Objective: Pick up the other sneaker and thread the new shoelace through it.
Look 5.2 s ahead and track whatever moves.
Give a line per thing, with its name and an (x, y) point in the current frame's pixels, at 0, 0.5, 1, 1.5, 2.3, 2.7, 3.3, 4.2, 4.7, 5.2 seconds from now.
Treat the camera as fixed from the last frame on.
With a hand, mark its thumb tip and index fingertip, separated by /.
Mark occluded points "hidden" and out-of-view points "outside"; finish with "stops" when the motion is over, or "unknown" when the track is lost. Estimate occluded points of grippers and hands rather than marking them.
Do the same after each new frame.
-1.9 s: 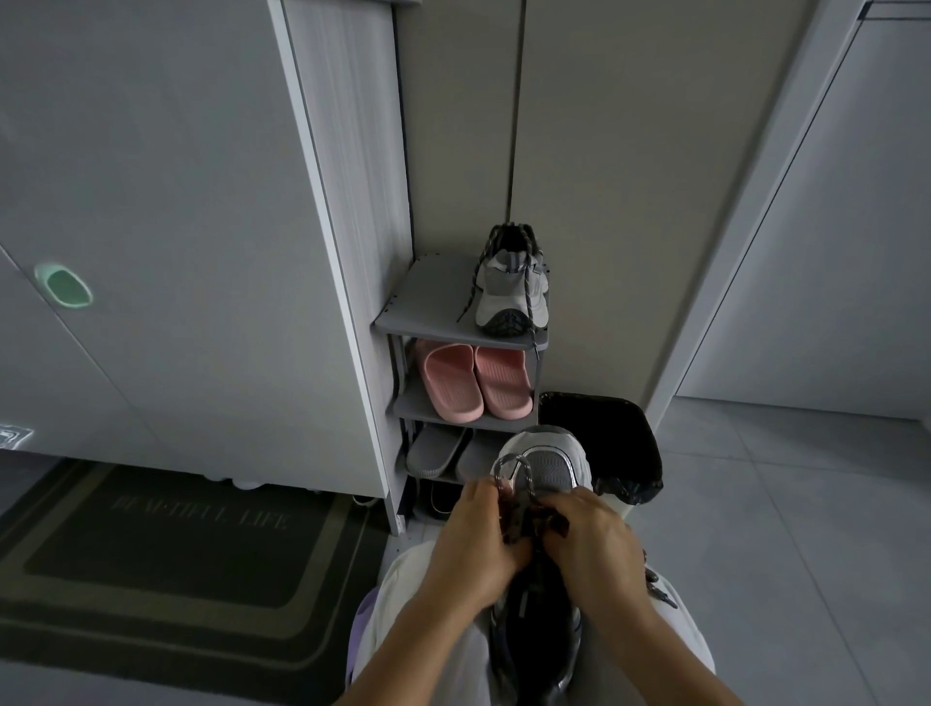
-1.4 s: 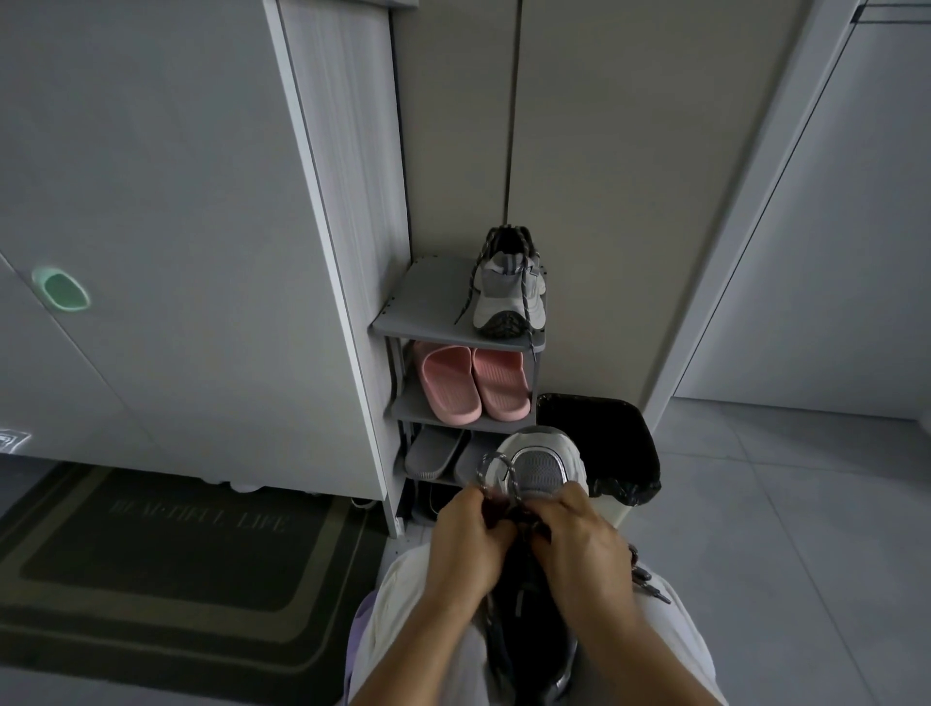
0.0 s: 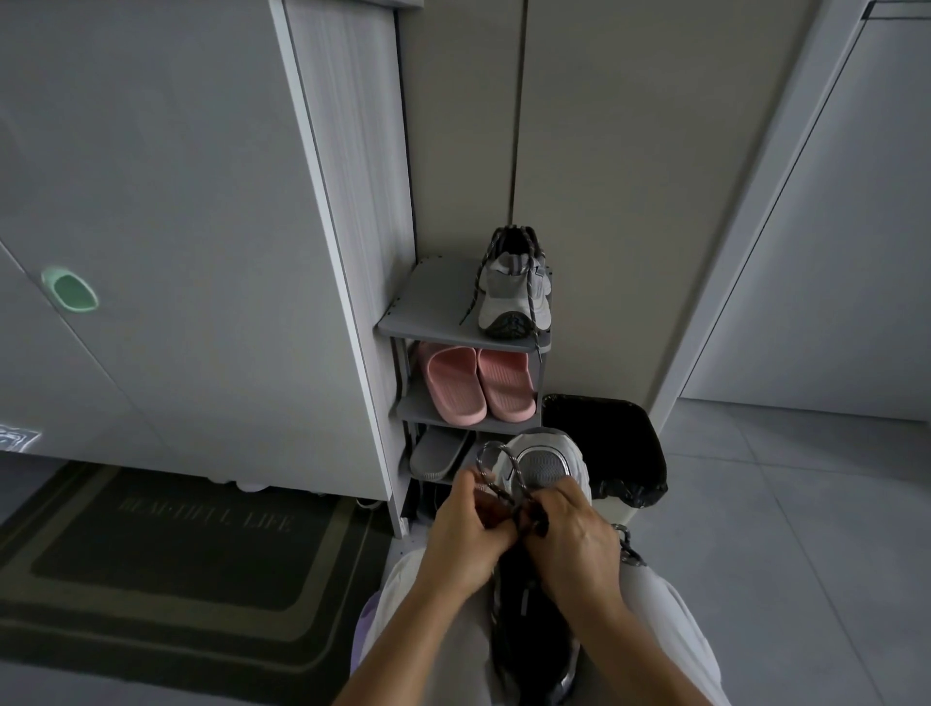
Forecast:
gray and white sneaker: (529, 571) (535, 571) (536, 571) (554, 583) (545, 580) (554, 599) (554, 599) (559, 572) (563, 569) (572, 568)
dark speckled shoelace: (509, 483) (517, 481) (514, 478) (602, 573) (604, 534) (589, 502) (496, 316) (579, 479) (574, 477) (519, 500)
left hand: (523, 517)/(509, 489) (519, 500)/(520, 498) (530, 510)/(527, 496) (541, 541)/(527, 496) (549, 680)/(558, 669) (633, 524)/(617, 483) (422, 277)/(431, 266) (559, 559)/(558, 538) (569, 547)/(569, 522) (576, 562)/(582, 535)
right hand: (530, 523)/(539, 516) (538, 547)/(548, 533) (534, 528)/(549, 511) (607, 619)/(623, 615) (584, 469)/(566, 483) (575, 440)/(564, 441) (673, 413)/(691, 457) (574, 497)/(579, 494) (570, 500)/(580, 503) (574, 505)/(587, 505)

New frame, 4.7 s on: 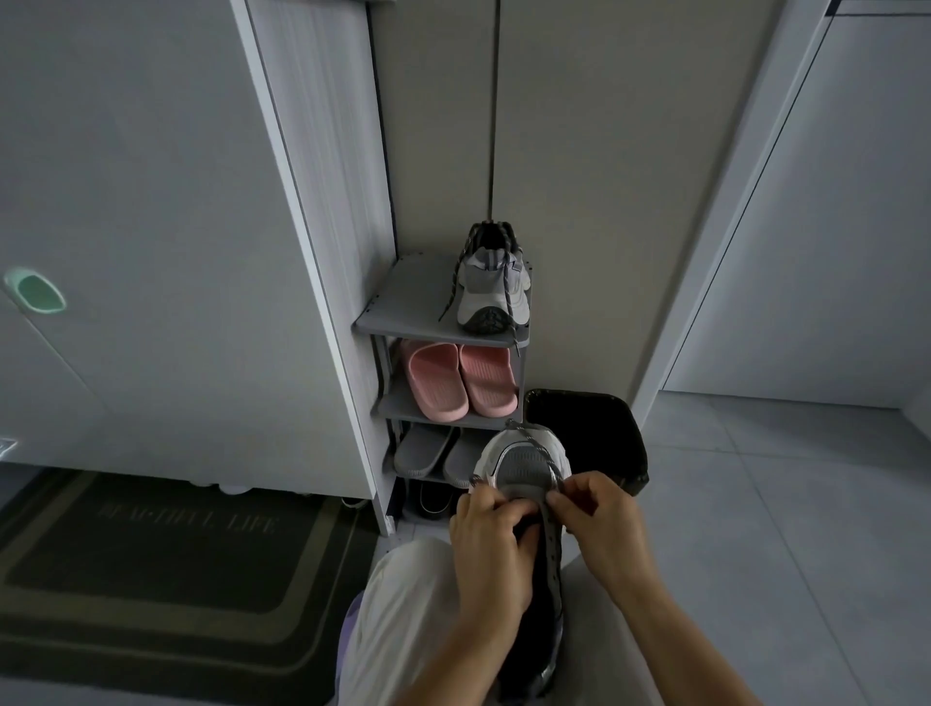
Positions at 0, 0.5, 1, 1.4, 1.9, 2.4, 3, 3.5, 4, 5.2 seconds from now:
gray and white sneaker: (540, 560) (549, 559) (552, 558) (547, 558) (543, 561) (522, 560) (523, 588) (523, 588) (523, 588) (525, 571)
dark speckled shoelace: (550, 469) (496, 494) (495, 496) (551, 499) (549, 502) (487, 512) (493, 498) (500, 504) (494, 516) hidden
left hand: (547, 538)/(546, 514) (553, 552)/(559, 526) (553, 568)/(565, 556) (542, 523)/(546, 512) (536, 562)/(534, 558) outside/(498, 668) (500, 527)/(500, 535) (487, 578)/(490, 612) (477, 492)/(489, 523) (531, 471)/(529, 415)
right hand: (546, 492)/(555, 494) (551, 496)/(563, 497) (543, 514)/(562, 504) (552, 519)/(559, 514) (546, 525)/(554, 501) (537, 470)/(537, 483) (490, 528)/(475, 509) (532, 547)/(516, 538) (531, 542)/(516, 528) unknown

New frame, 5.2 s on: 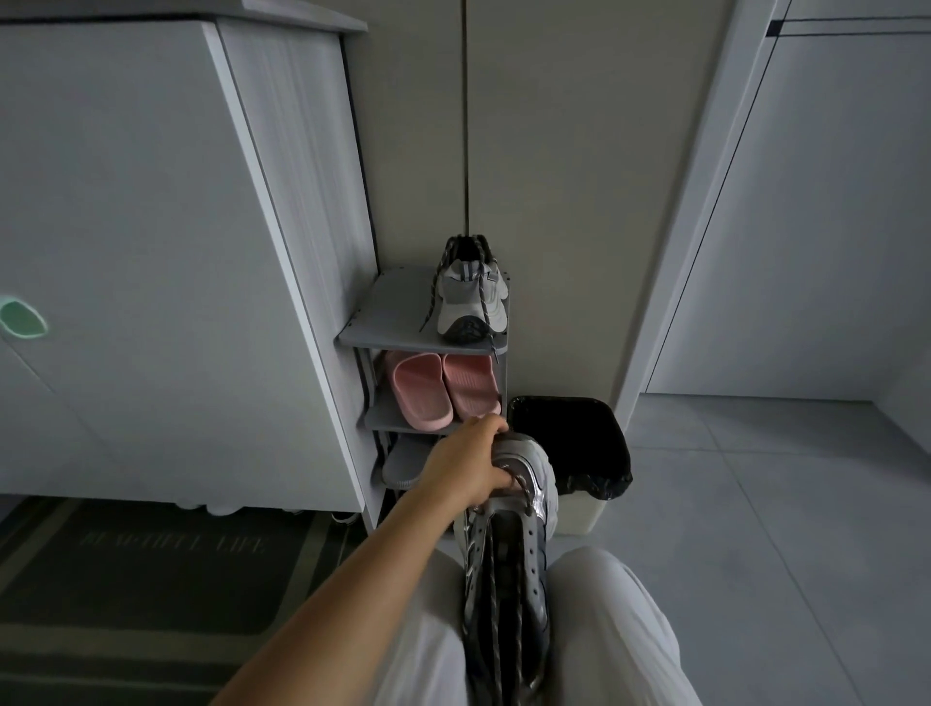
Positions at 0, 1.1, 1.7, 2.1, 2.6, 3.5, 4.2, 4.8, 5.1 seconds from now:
gray and white sneaker: (506, 568) (483, 505) (483, 505) (500, 583) (503, 568) (522, 584) stops
dark speckled shoelace: hidden (492, 511) (477, 458) (508, 446) (556, 442) (527, 428) (497, 557) (570, 598) (521, 591)
left hand: (511, 471)/(507, 418) (569, 532)/(567, 573) (443, 389)/(487, 414) (494, 465)/(520, 486) (491, 466)/(482, 438) (534, 522)/(536, 474) (344, 504)/(319, 479) (566, 615)/(548, 580) (491, 557)/(491, 550)

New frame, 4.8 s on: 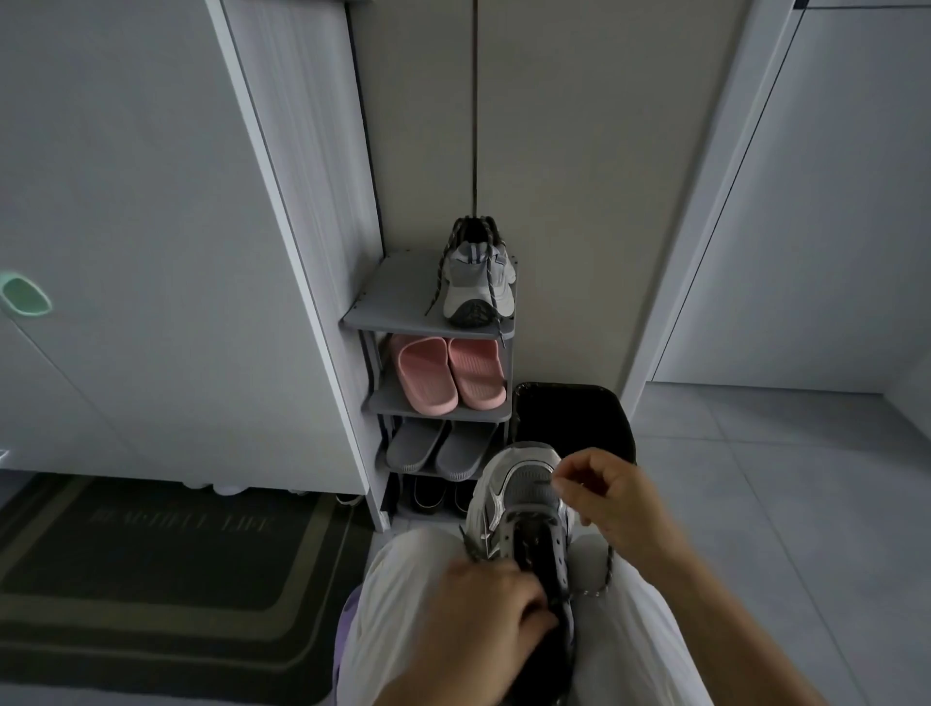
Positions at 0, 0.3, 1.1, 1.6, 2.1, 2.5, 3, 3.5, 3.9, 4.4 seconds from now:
dark speckled shoelace: (575, 585) (525, 576) (522, 571) (523, 569) (521, 570) (510, 563) (509, 549) (512, 495) (532, 492) (515, 538)
left hand: (571, 601)/(552, 566) (496, 542)/(496, 536) (507, 521)/(513, 516) (505, 523)/(510, 516) (498, 528)/(498, 526) (508, 528)/(508, 522) (502, 520)/(502, 523) (471, 482)/(468, 475) (466, 510)/(469, 504) (497, 540)/(500, 533)
right hand: (551, 481)/(552, 481) (514, 515)/(511, 512) (493, 505)/(491, 502) (484, 504)/(484, 504) (521, 486)/(518, 488) (512, 531)/(509, 515) (512, 525)/(513, 520) (544, 547)/(552, 566) (590, 555)/(589, 566) (524, 539)/(537, 538)

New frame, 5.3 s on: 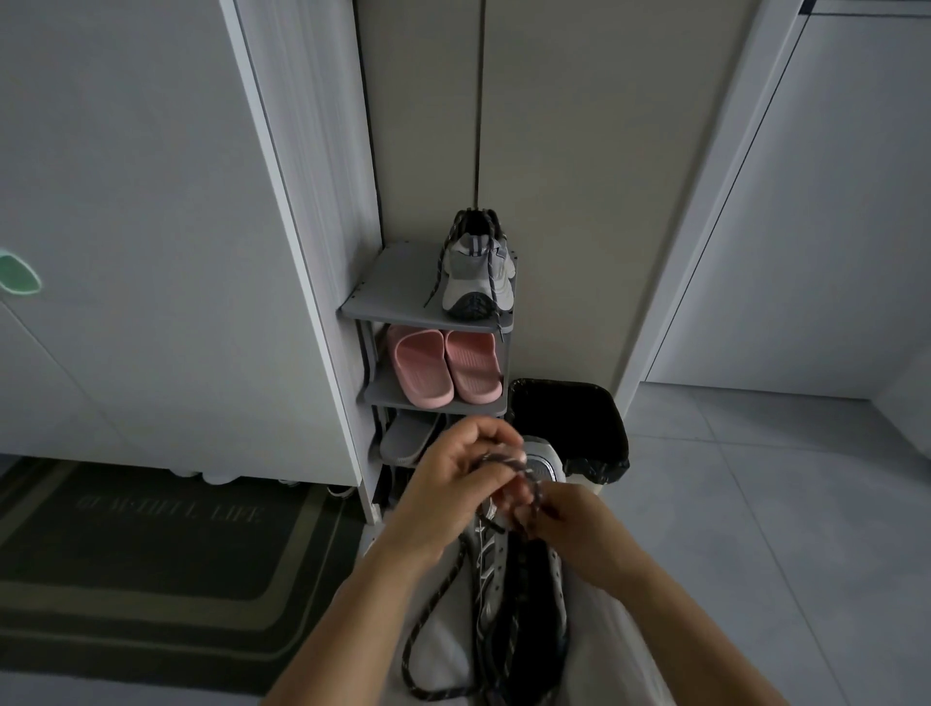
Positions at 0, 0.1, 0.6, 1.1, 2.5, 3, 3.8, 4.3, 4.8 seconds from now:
dark speckled shoelace: (489, 521) (492, 521) (500, 509) (488, 515) (561, 533) (529, 529) (528, 542) (485, 530) (452, 575)
left hand: (513, 460)/(523, 446) (501, 441)/(513, 432) (526, 418)/(529, 410) (468, 460)/(474, 464) (521, 533)/(511, 515) (506, 532)/(504, 530) (538, 587)/(510, 525) (469, 508)/(471, 507) (451, 557)/(460, 554)
right hand: (523, 514)/(518, 536) (538, 522)/(510, 533) (530, 509)/(526, 507) (515, 573)/(531, 551) (664, 534)/(674, 559) (553, 539)/(573, 568) (556, 549)/(544, 568) (524, 576)/(520, 595) (526, 581)/(526, 562)

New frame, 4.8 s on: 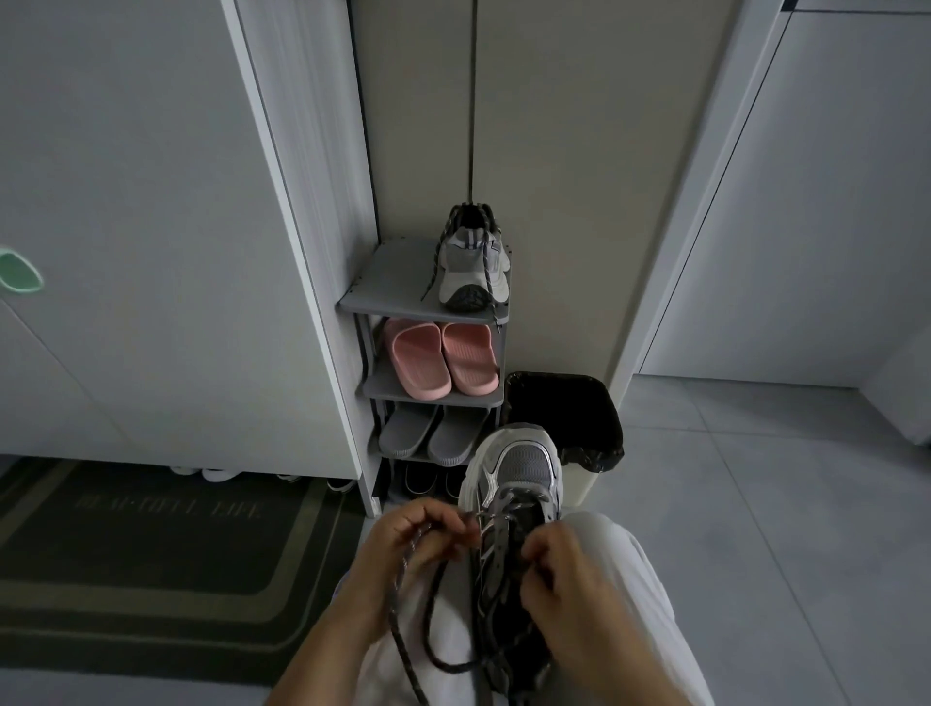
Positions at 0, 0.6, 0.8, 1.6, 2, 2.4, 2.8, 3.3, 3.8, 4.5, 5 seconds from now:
gray and white sneaker: (512, 560) (521, 521) (529, 556) (513, 543) (513, 543) (513, 543) (537, 550) (540, 550) (520, 555) stops
dark speckled shoelace: (454, 553) (575, 493) (575, 504) (575, 490) (564, 502) (560, 500) (550, 502) (548, 497) (529, 523) (456, 517) (403, 529)
left hand: (452, 537)/(461, 533) (558, 543)/(564, 565) (520, 517)/(532, 513) (633, 525)/(627, 502) (631, 527)/(630, 540) (622, 550)/(637, 548) (538, 559)/(532, 537) (537, 535)/(540, 521) (519, 522)/(520, 527) (204, 511)/(198, 503) (519, 505)/(504, 497)
right hand: (525, 557)/(525, 539) (685, 367)/(692, 369) (669, 438)/(662, 440) (681, 499)/(660, 499) (648, 575)/(642, 575) (587, 518)/(586, 523) (562, 499)/(552, 501) (551, 496)/(542, 493) (572, 550)/(590, 481) (545, 457)/(558, 484) (519, 441)/(529, 459)

